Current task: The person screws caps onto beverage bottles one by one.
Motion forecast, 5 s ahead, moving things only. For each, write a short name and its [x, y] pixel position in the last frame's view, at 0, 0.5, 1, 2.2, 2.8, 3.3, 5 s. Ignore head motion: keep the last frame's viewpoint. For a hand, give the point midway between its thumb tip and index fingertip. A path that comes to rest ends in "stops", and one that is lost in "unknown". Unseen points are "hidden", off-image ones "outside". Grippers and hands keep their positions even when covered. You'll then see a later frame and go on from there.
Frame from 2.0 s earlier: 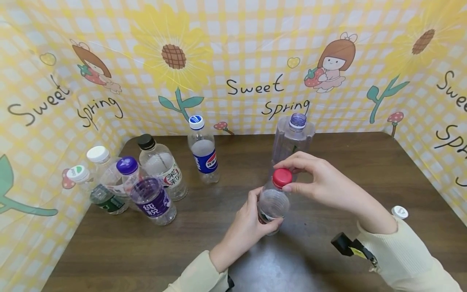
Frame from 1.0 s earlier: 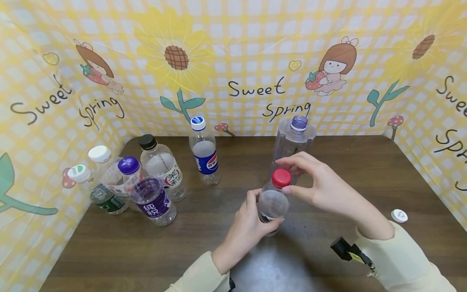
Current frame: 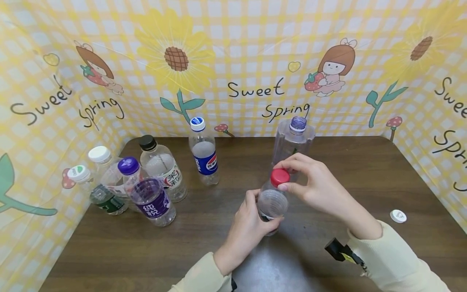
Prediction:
clear water bottle with red label: [271, 206] [270, 203] [270, 203] [270, 203] [268, 199] [247, 167] [241, 153]
red bottle cap: [279, 177] [278, 174] [278, 175] [278, 174] [272, 171] [244, 141] [241, 121]
left hand: [263, 203] [262, 203] [262, 202] [260, 201] [256, 198] [238, 167] [230, 154]
right hand: [268, 178] [265, 176] [268, 174] [265, 175] [290, 166] [358, 180] [382, 212]

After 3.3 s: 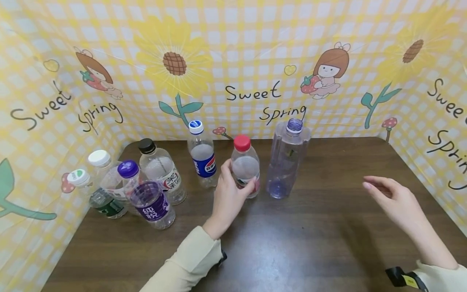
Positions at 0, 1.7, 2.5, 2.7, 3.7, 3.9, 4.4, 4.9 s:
clear water bottle with red label: [245, 169] [239, 155] stops
red bottle cap: [242, 143] [239, 124] stops
large translucent purple bottle: [287, 160] [287, 160] [287, 160] [287, 160] [287, 163] [286, 163] [283, 170] [280, 183]
white bottle cap with red logo: hidden [395, 214] [390, 215] [385, 211] [363, 197] [361, 197] [356, 193] [351, 188]
left hand: [236, 169] [229, 156] [246, 169] [259, 171] [271, 156] [271, 157] [270, 164] [266, 173]
right hand: [354, 180] [379, 211] [377, 210] [374, 207] [352, 196] [351, 196] [345, 192] [339, 186]

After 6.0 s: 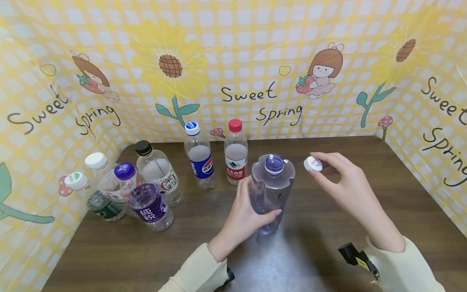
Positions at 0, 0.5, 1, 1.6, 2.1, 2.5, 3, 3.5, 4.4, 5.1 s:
white bottle cap with red logo: [313, 164] [288, 159] [277, 159] stops
right hand: [301, 164] [276, 158] [266, 158] [265, 162] [264, 159] [266, 156] [265, 160] stops

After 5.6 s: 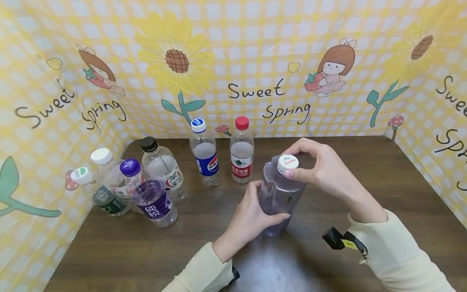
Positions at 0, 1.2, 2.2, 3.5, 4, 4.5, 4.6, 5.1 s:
left hand: [267, 196] [268, 196] [267, 196] [268, 193] [244, 178] [211, 174] [208, 175] [202, 178]
right hand: [273, 165] [276, 166] [277, 163] [289, 158] [315, 136] [339, 147] [342, 151] [350, 169]

